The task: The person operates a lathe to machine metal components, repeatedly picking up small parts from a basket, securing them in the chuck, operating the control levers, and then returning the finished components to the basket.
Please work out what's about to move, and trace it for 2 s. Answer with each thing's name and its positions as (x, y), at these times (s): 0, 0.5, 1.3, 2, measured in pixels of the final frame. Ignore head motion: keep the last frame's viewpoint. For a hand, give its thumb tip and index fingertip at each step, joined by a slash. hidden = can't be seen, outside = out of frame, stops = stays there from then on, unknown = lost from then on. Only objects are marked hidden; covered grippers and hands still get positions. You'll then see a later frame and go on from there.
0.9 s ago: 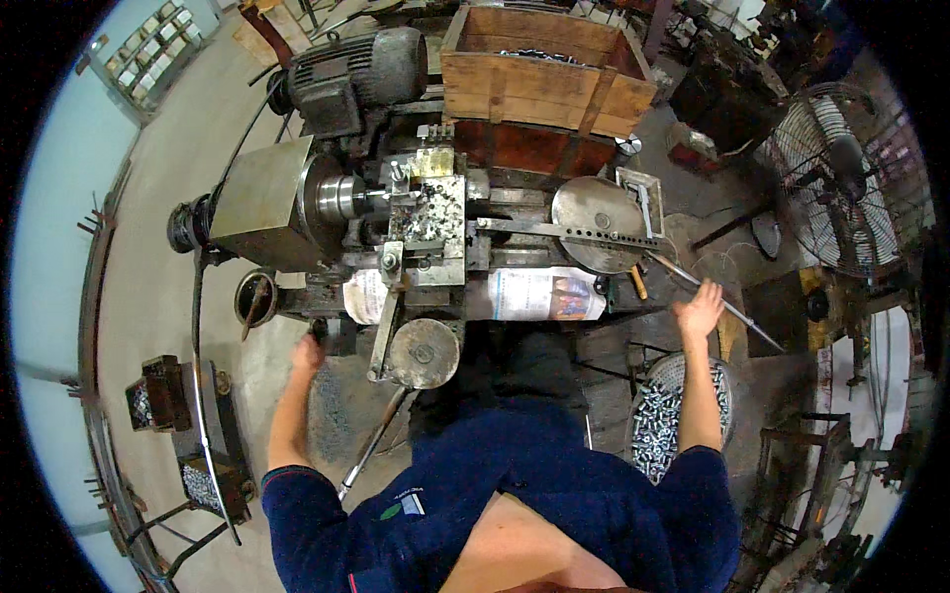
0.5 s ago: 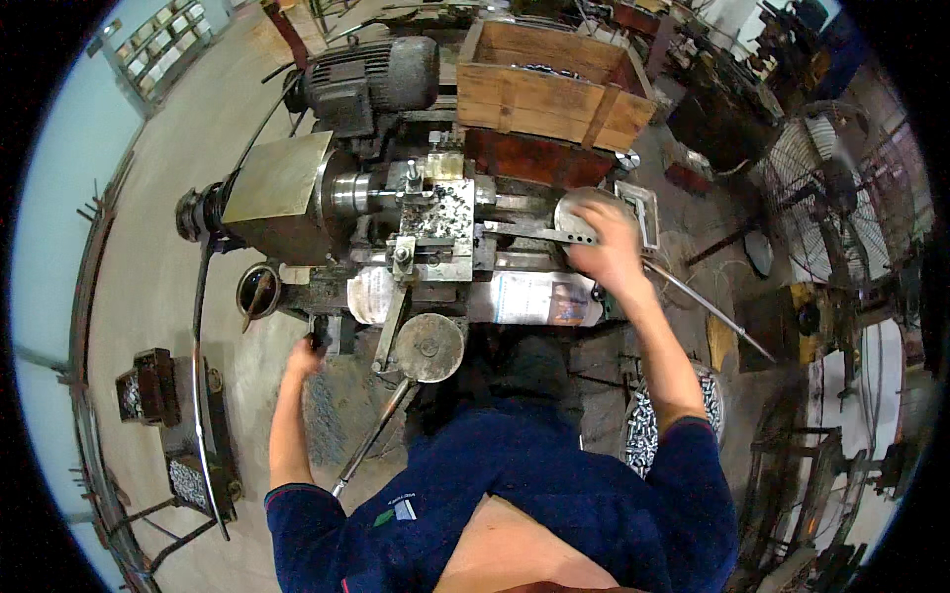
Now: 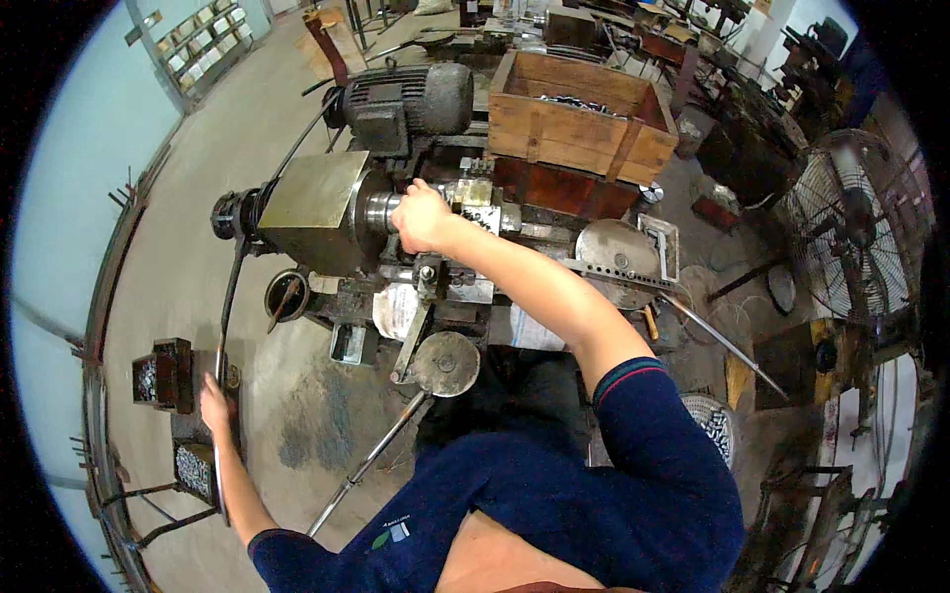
long curved metal chuck lever: (226, 317) (252, 291) (229, 296) (229, 288)
left hand: (209, 367)/(209, 373) (256, 379)/(250, 393) (242, 352)/(242, 357) (243, 343)/(242, 348)
right hand: (417, 239)/(415, 229) (418, 238)/(416, 229) (667, 265)/(673, 237) (660, 422)/(667, 422)

